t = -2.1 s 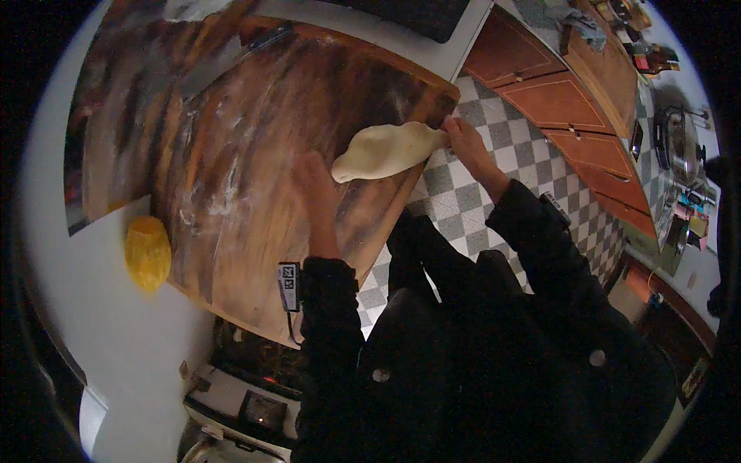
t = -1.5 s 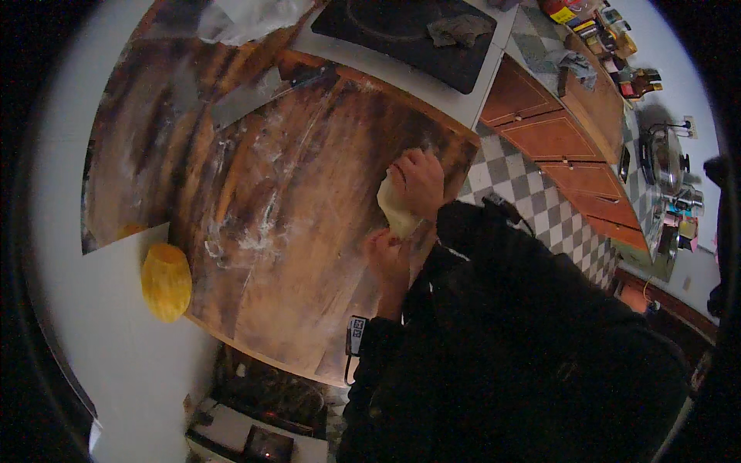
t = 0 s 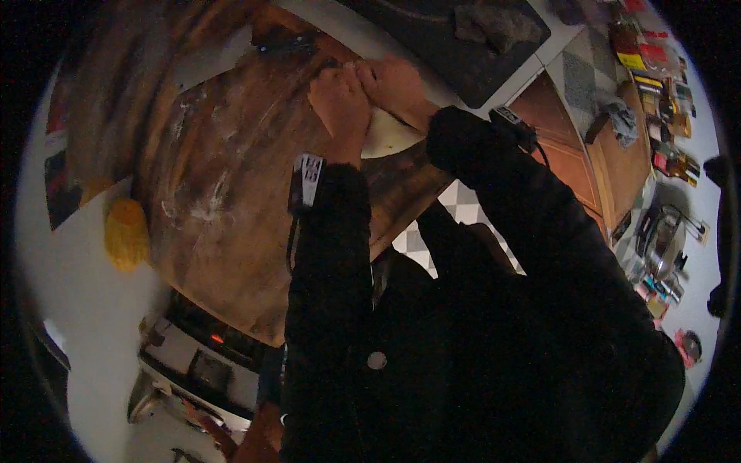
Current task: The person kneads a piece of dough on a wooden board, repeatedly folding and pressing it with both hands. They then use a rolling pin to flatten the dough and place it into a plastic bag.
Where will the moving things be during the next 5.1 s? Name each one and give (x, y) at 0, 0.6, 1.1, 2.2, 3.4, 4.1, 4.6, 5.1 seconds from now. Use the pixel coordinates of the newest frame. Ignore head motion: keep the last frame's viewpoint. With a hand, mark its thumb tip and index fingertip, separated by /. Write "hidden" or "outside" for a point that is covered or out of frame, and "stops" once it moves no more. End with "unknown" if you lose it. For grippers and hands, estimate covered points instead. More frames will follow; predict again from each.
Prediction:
pale dough piece: (386, 130) (384, 169) (324, 92) (189, 198) (261, 213) (235, 195) (252, 206) (223, 190)
wooden rolling pin: hidden hidden hidden (189, 253) (173, 213) stops
left hand: (355, 67)/(349, 77) (351, 130)/(351, 130) (303, 67)/(294, 61) (216, 271)/(208, 273) (251, 207)/(251, 203) (186, 182)/(199, 184) (250, 222)/(245, 216) (193, 182)/(201, 185)
right hand: (362, 67)/(374, 74) (358, 130)/(360, 123) (307, 68)/(307, 61) (192, 199)/(179, 189) (254, 207)/(245, 198) (199, 174)/(203, 167) (248, 216)/(243, 209) (188, 178)/(195, 172)

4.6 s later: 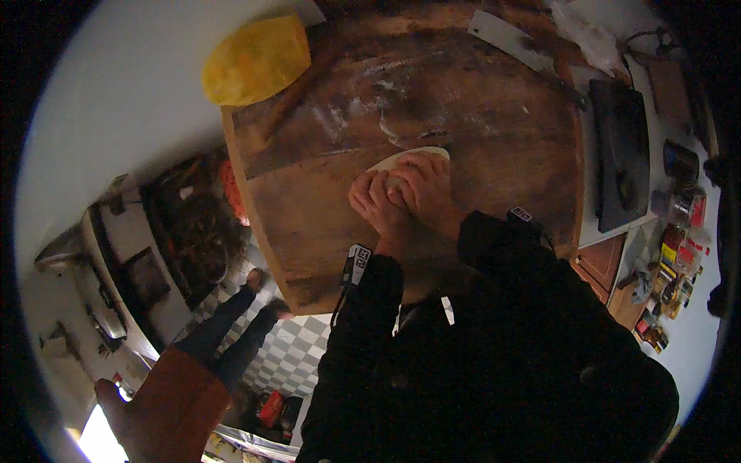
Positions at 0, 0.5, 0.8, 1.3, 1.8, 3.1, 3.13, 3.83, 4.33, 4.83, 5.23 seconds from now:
pale dough piece: (408, 171) (372, 127) (352, 99) (381, 170) (353, 151) (387, 169) (389, 175) (380, 120) (384, 160) (369, 103) (380, 58)
left hand: (391, 183)/(383, 172) (347, 90)/(347, 100) (335, 83)/(331, 81) (366, 146)/(361, 154) (313, 94)/(324, 107) (329, 99)/(364, 119) (343, 110)/(369, 128) (359, 75)/(355, 77) (385, 166)/(380, 162) (351, 56)/(349, 64) (359, 18)/(357, 27)
right hand: (395, 176)/(396, 165) (354, 82)/(360, 84) (341, 69)/(348, 67) (377, 149)/(379, 137) (330, 101)/(340, 104) (400, 82)/(390, 117) (399, 94)/(390, 126) (367, 77)/(375, 72) (383, 163)/(383, 150) (363, 57)/(369, 61) (365, 16)/(373, 22)

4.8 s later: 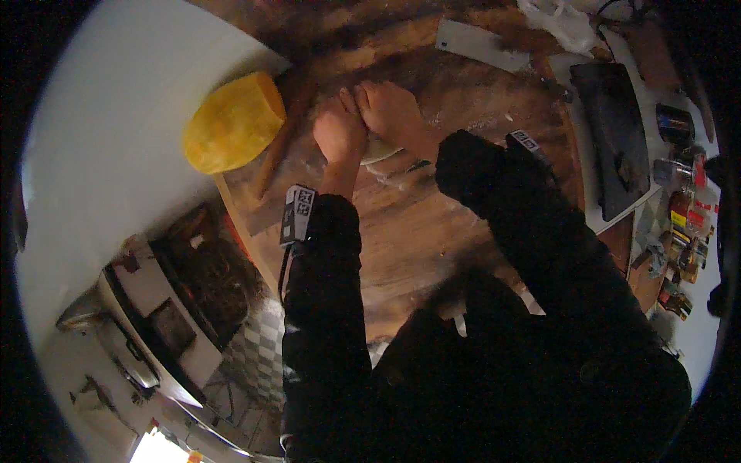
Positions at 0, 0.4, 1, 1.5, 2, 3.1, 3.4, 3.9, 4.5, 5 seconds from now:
pale dough piece: (375, 141) (378, 90) (458, 190) (463, 187) (457, 173) (452, 129) (456, 64) (498, 228) (501, 207) (509, 231)
left hand: (348, 96)/(347, 103) (348, 53)/(347, 61) (449, 175)/(441, 169) (428, 128)/(421, 134) (426, 132)/(421, 133) (428, 86)/(420, 95) (435, 36)/(423, 37) (493, 206)/(483, 203) (475, 155)/(465, 152) (499, 217)/(491, 205)
right hand: (361, 95)/(367, 98) (354, 50)/(363, 55) (456, 174)/(457, 165) (443, 136)/(443, 138) (442, 134)/(445, 130) (434, 78)/(438, 83) (441, 33)/(447, 37) (502, 203)/(503, 201) (482, 155)/(485, 158) (498, 217)/(504, 202)

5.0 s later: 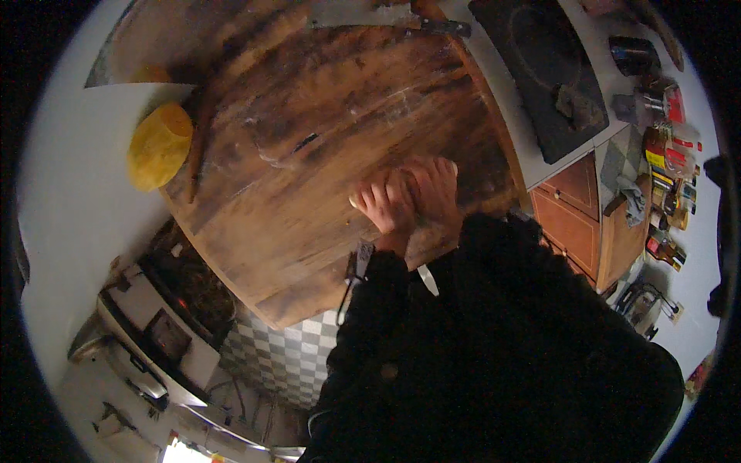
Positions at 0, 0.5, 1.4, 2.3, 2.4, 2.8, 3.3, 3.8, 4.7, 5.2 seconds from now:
pale dough piece: (404, 191) (390, 144) (386, 95) (389, 128) (392, 149) (391, 176) (381, 202) (381, 202) (378, 197) (437, 88)
steel cleaver with black handle: (382, 15) (382, 15) (382, 15) (382, 15) (382, 15) (378, 18) (277, 42) (270, 20) (275, 5) (275, 5)
left hand: (403, 179)/(392, 168) (361, 94)/(347, 89) (364, 38)/(349, 27) (347, 105)/(331, 94) (366, 127)/(338, 115) (404, 170)/(375, 140) (327, 203)/(300, 194) (333, 206)/(305, 196) (325, 203)/(300, 193) (324, 205)/(298, 195)
right hand: (404, 178)/(406, 162) (374, 93)/(376, 90) (372, 47)/(377, 45) (410, 90)/(405, 97) (425, 108)/(422, 106) (426, 54)/(426, 34) (333, 37)/(325, 21) outside (362, 207)/(363, 170) (420, 81)/(436, 53)

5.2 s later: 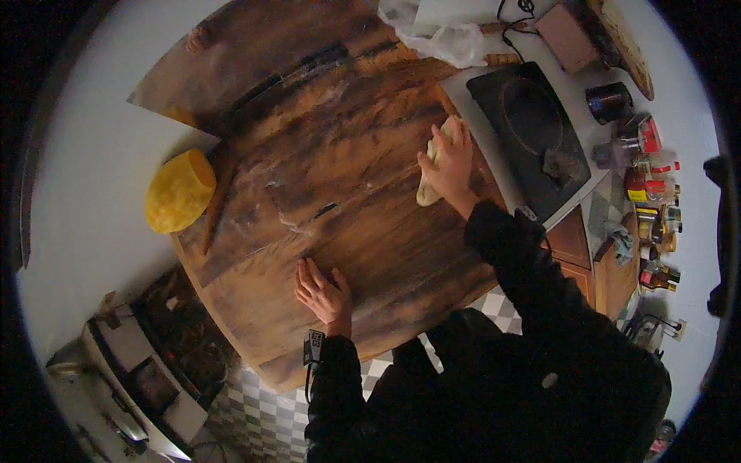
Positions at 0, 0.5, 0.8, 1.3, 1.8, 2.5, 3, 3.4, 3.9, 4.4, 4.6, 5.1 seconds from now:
pale dough piece: (438, 162) (390, 155) (359, 104) (327, 231) (405, 275) (400, 262) (373, 275) (380, 263) (364, 245) (351, 303) (367, 316) (323, 294)
left hand: (331, 272)/(308, 261) (335, 271)/(311, 260) (339, 272)/(314, 262) (321, 271)/(306, 260) (395, 272)/(386, 259) (388, 257)/(372, 244) (347, 269)/(344, 266) (336, 229)/(343, 234) (347, 225)/(344, 223) (328, 272)/(327, 274) (344, 313)/(339, 314) (279, 259)/(277, 259)
right hand: (422, 157)/(436, 129) (378, 153)/(361, 137) (340, 94)/(339, 89) (320, 236)/(314, 236) (392, 242)/(391, 228) (359, 219)/(377, 229) (355, 244)/(358, 240) (349, 229)/(355, 228) (357, 222)/(357, 215) (334, 273)/(336, 266) (347, 321)/(344, 314) (290, 259)/(293, 254)

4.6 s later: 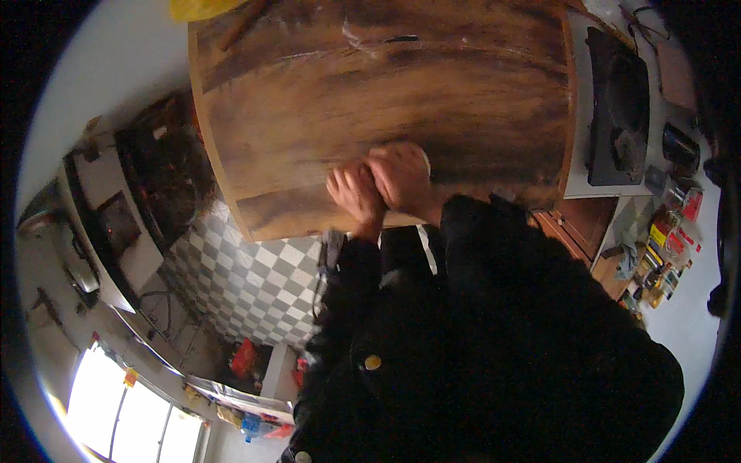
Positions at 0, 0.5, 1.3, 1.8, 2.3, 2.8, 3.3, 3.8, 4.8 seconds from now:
pale dough piece: (394, 176) (354, 128) (367, 122) (371, 161) (372, 95) (386, 89) (393, 126) (370, 56) (366, 18)
left hand: (363, 165)/(357, 164) (314, 76)/(309, 78) (345, 73)/(340, 64) (376, 150)/(366, 132) (348, 58)/(345, 53) (389, 111)/(368, 103) (384, 134)/(367, 109) (361, 37)/(356, 26) (352, 1)/outside
right hand: (367, 174)/(367, 164) (327, 79)/(333, 76) (356, 72)/(361, 62) (376, 142)/(383, 128) (358, 50)/(365, 43) (390, 28)/(400, 39) (376, 111)/(381, 96) (367, 40)/(367, 26) outside

